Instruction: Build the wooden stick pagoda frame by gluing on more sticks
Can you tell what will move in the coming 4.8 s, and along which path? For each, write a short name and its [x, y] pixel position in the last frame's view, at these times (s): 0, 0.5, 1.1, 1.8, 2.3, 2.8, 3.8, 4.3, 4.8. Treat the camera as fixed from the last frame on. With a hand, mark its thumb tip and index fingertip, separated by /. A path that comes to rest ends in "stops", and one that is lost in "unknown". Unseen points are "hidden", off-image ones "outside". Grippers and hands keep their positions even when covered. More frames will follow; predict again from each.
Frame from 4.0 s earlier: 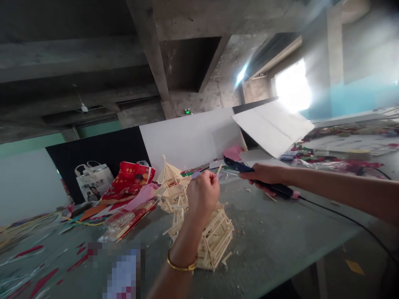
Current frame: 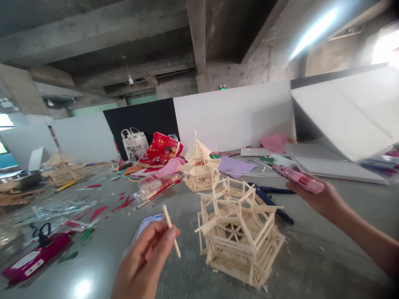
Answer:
pink hot glue gun: [300, 179] [311, 194] [317, 187] [314, 173] [352, 158] [369, 157] [362, 157] [384, 158] [378, 157]
short wooden stick: [171, 231] [251, 169] [277, 203] [357, 246] [296, 147] hidden hidden hidden hidden
long translucent glue stick: hidden hidden hidden hidden hidden hidden hidden [345, 243] [369, 255]
left hand: [178, 223]/[178, 225] [243, 177]/[247, 184] [286, 222]/[277, 230] [364, 243]/[355, 258] [292, 160]/[284, 161] [281, 172]/[278, 170] [291, 181]/[286, 178] [318, 163]/[311, 158] unknown
right hand: [287, 184]/[291, 179] [295, 197]/[295, 187] [296, 194]/[305, 197] [307, 181]/[314, 187] [348, 167]/[350, 168] [361, 161]/[365, 171] [357, 163]/[363, 171] [370, 163]/[364, 166] [364, 163]/[364, 166]

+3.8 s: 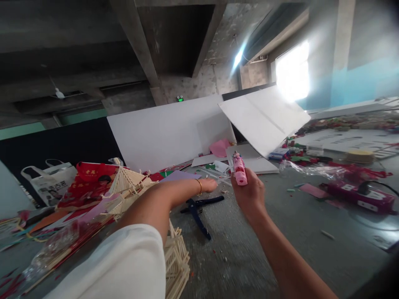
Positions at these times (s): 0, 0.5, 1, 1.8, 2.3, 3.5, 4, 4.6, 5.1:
pink hot glue gun: [239, 169] [255, 165] [251, 165] [224, 178] [223, 178] [214, 190] [219, 194] [220, 181] [219, 187]
short wooden stick: hidden hidden hidden hidden hidden [207, 225] [212, 230] [208, 212] [215, 225]
long translucent glue stick: hidden [240, 250] [236, 269] outside outside outside outside hidden outside
left hand: [220, 190]/[218, 187] [231, 171]/[228, 166] unknown
right hand: [236, 175]/[241, 181] [248, 171]/[248, 173] [245, 172]/[247, 173] [225, 187]/[225, 189] [226, 187]/[226, 186] [220, 196]/[219, 174] [222, 199]/[224, 177] [221, 190]/[223, 172] [220, 195]/[223, 174]

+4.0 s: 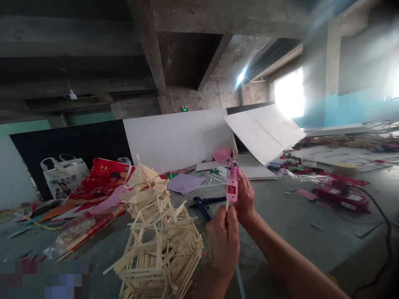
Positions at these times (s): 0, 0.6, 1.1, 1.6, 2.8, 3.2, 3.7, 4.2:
short wooden stick: [227, 207] [224, 195] [229, 204] [227, 206] [223, 196] [224, 203] [222, 207] [224, 188]
long translucent glue stick: [238, 274] [231, 274] [238, 272] [243, 274] [234, 268] [233, 264] [238, 273] [238, 254]
left hand: [231, 209]/[237, 222] [228, 198]/[229, 210] [232, 206]/[234, 211] [234, 209]/[236, 217] [227, 192]/[238, 201] [232, 202]/[236, 223] [229, 207]/[237, 223] [233, 185]/[241, 194]
right hand: [234, 186]/[237, 167] [231, 184]/[233, 169] [232, 184]/[235, 168] [234, 185]/[238, 167] [229, 188]/[226, 177] [235, 184]/[238, 164] [236, 186]/[242, 167] [230, 184]/[227, 176]

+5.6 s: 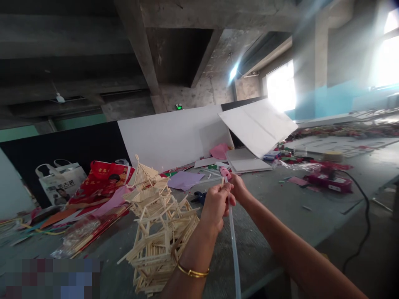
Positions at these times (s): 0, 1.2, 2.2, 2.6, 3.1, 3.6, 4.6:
pink hot glue gun: [225, 174] [223, 173] [236, 185] [238, 199] [247, 220] [249, 229] [239, 232]
short wooden stick: [223, 183] [215, 179] [208, 208] [204, 221] [202, 231] [200, 241] [209, 282]
long translucent glue stick: [234, 244] [224, 248] [207, 269] [200, 284] outside outside hidden
left hand: [232, 181]/[234, 188] [223, 181]/[225, 190] [219, 204]/[220, 217] [217, 217]/[221, 227] [218, 231]/[221, 249] [216, 242]/[221, 257] [212, 269]/[218, 265]
right hand: [221, 179]/[225, 182] [225, 180]/[227, 176] [235, 192]/[235, 190] [239, 214]/[240, 211] [237, 242]/[237, 234] [238, 252]/[234, 240] [233, 260]/[230, 251]

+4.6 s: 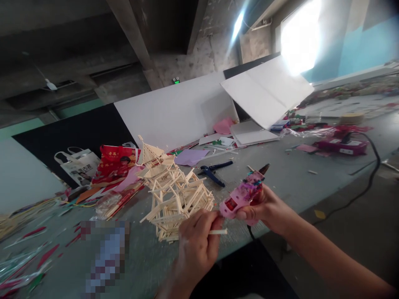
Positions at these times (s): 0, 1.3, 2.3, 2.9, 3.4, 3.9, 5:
pink hot glue gun: [243, 194] [237, 205] [215, 216] [225, 217] [230, 219] [233, 215] [247, 194]
short wooden stick: [217, 233] [206, 223] [197, 238] [199, 229] [201, 228] [206, 233] [210, 228]
long translucent glue stick: hidden outside hidden outside outside hidden [211, 221]
left hand: [219, 223]/[224, 221] [216, 224]/[211, 226] [201, 242]/[200, 255] [205, 235]/[209, 251] [207, 235]/[208, 254] [208, 238]/[214, 264] [215, 231]/[220, 222]
right hand: [238, 216]/[235, 210] [231, 227]/[226, 215] [212, 223]/[214, 226] [217, 239]/[222, 234] [222, 246]/[227, 238] [230, 238]/[225, 227] [249, 218]/[242, 205]

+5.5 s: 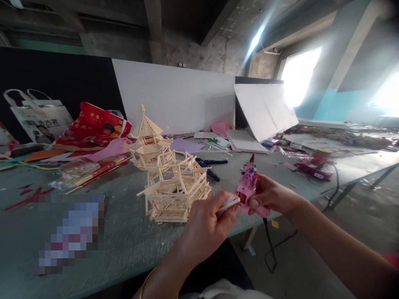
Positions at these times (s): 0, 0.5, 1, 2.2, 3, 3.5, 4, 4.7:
pink hot glue gun: [248, 186] [244, 195] [253, 194] [237, 195] [247, 193] [255, 184] [261, 176] [240, 167]
short wooden stick: [229, 206] [230, 214] [233, 222] [213, 199] [229, 198] [201, 197] [165, 196] [209, 186]
long translucent glue stick: [229, 201] [230, 209] [231, 216] [201, 269] [214, 260] [197, 250] [178, 237] [216, 237]
left hand: [239, 211]/[239, 211] [238, 219]/[242, 220] [244, 225]/[245, 216] [220, 201]/[217, 212] [241, 201]/[240, 208] unknown
right hand: [252, 206]/[243, 200] [254, 214]/[246, 211] [265, 213]/[249, 205] [243, 217]/[231, 203] [257, 210]/[234, 195] [263, 188]/[243, 184] [263, 168]/[247, 169] [233, 167]/[235, 170]

